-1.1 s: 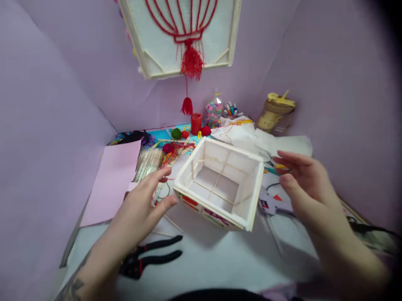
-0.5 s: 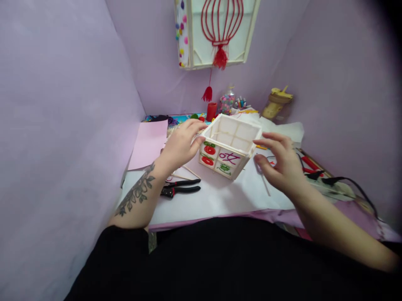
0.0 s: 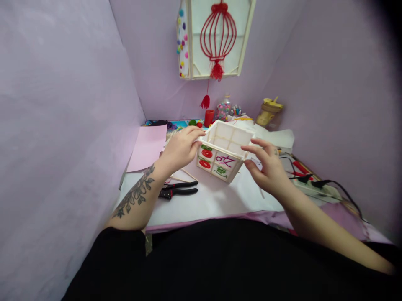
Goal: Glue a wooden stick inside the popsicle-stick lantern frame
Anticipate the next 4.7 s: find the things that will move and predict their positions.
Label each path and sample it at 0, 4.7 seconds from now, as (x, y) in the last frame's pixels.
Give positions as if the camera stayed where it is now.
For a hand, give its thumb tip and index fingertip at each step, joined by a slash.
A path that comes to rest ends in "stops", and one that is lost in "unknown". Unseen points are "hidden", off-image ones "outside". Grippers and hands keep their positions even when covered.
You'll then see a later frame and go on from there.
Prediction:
open stick-and-paper lantern frame with Chinese characters: (224, 152) (227, 145)
left hand: (198, 141)/(207, 137) (195, 150)/(206, 141)
right hand: (246, 160)/(241, 150) (234, 151)/(214, 139)

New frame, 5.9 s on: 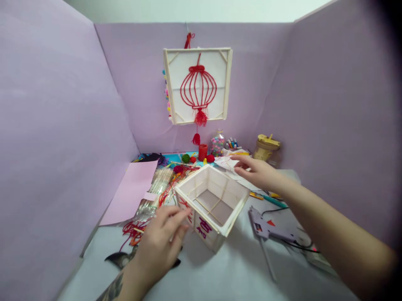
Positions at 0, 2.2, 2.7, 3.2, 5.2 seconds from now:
left hand: (182, 223)/(191, 208) (188, 174)/(186, 171) (182, 175)/(180, 173) (177, 173)/(172, 178) unknown

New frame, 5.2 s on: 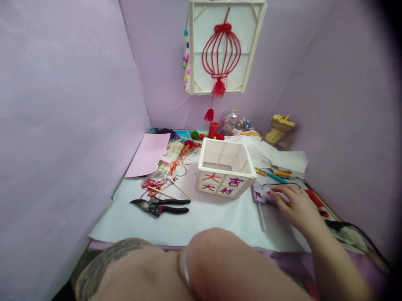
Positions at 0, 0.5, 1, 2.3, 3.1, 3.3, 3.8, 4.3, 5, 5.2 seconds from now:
short wooden stick: hidden hidden (192, 201) (224, 190) (226, 199) (226, 198) (225, 199) (225, 200) (222, 198) (218, 193)
lavender hot glue gun: (263, 194) (263, 194) (258, 193) (257, 207) (256, 207) (255, 206) (254, 206) (255, 206) (253, 209) (256, 207)
right hand: (273, 194)/(270, 192) (267, 198)/(260, 191) (265, 203)/(262, 192) (240, 209)/(238, 203) (239, 209)/(235, 201) (238, 209)/(235, 200) (237, 208)/(233, 201) (239, 208)/(238, 205) (238, 212)/(236, 208) (241, 208)/(242, 209)

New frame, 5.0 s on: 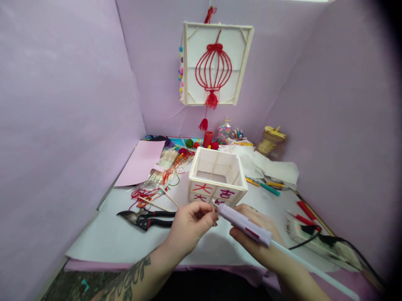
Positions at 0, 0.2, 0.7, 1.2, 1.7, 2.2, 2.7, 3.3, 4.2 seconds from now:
short wooden stick: (214, 212) (209, 207) (199, 200) (200, 199) (200, 199) (200, 199) (200, 199) (202, 200) (206, 196)
lavender hot glue gun: (245, 225) (248, 222) (243, 231) (243, 231) (243, 231) (243, 230) (242, 231) (247, 232) (249, 208)
left hand: (220, 214)/(216, 218) (216, 209)/(211, 211) (205, 201)/(201, 202) (206, 201)/(202, 203) (206, 200)/(202, 201) (205, 200)/(203, 200) (205, 199)/(202, 200) (209, 204)/(206, 206) (210, 194)/(208, 197)
right hand: (230, 228)/(228, 223) (233, 223)/(234, 225) (226, 233)/(229, 231) (226, 232)/(228, 231) (227, 232)/(228, 230) (227, 232)/(231, 233) (226, 233)/(228, 231) (229, 232)/(230, 228) (257, 217)/(256, 213)

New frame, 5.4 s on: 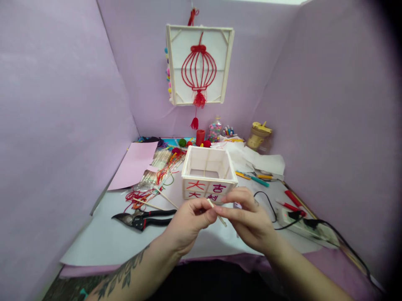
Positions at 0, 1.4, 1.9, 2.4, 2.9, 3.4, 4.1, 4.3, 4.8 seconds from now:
short wooden stick: (217, 212) (225, 239) (229, 221) hidden hidden hidden hidden hidden (194, 159)
left hand: (221, 209)/(213, 218) (240, 253)/(220, 233) (227, 241)/(211, 231) (184, 186)/(177, 186) (187, 176)/(190, 175) stops
right hand: (229, 212)/(215, 210) (234, 234)/(224, 235) (234, 217)/(230, 219) (207, 159)/(206, 161) (198, 161)/(197, 164) (197, 161)/(196, 163) (196, 160)/(195, 162) (196, 160)/(195, 162) (206, 151)/(206, 155)

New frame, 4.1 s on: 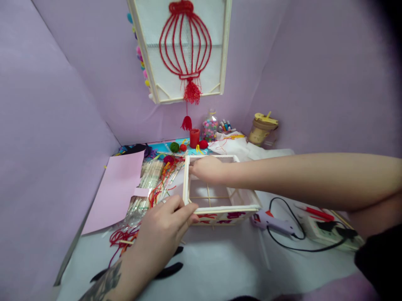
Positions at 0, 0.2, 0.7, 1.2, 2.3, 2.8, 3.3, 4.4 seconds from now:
left hand: (195, 213)/(196, 209) (194, 212)/(196, 209) (195, 212)/(196, 208) (195, 211)/(197, 210) (194, 211)/(196, 210) (194, 210)/(196, 208) (194, 210)/(195, 207) (191, 152)/(190, 154)
right hand: (197, 173)/(194, 174) (197, 173)/(195, 174) (209, 162)/(209, 166) (213, 183)/(194, 172) (212, 181)/(194, 171) (212, 181)/(194, 171) (211, 180)/(193, 171) (230, 154)/(228, 158)

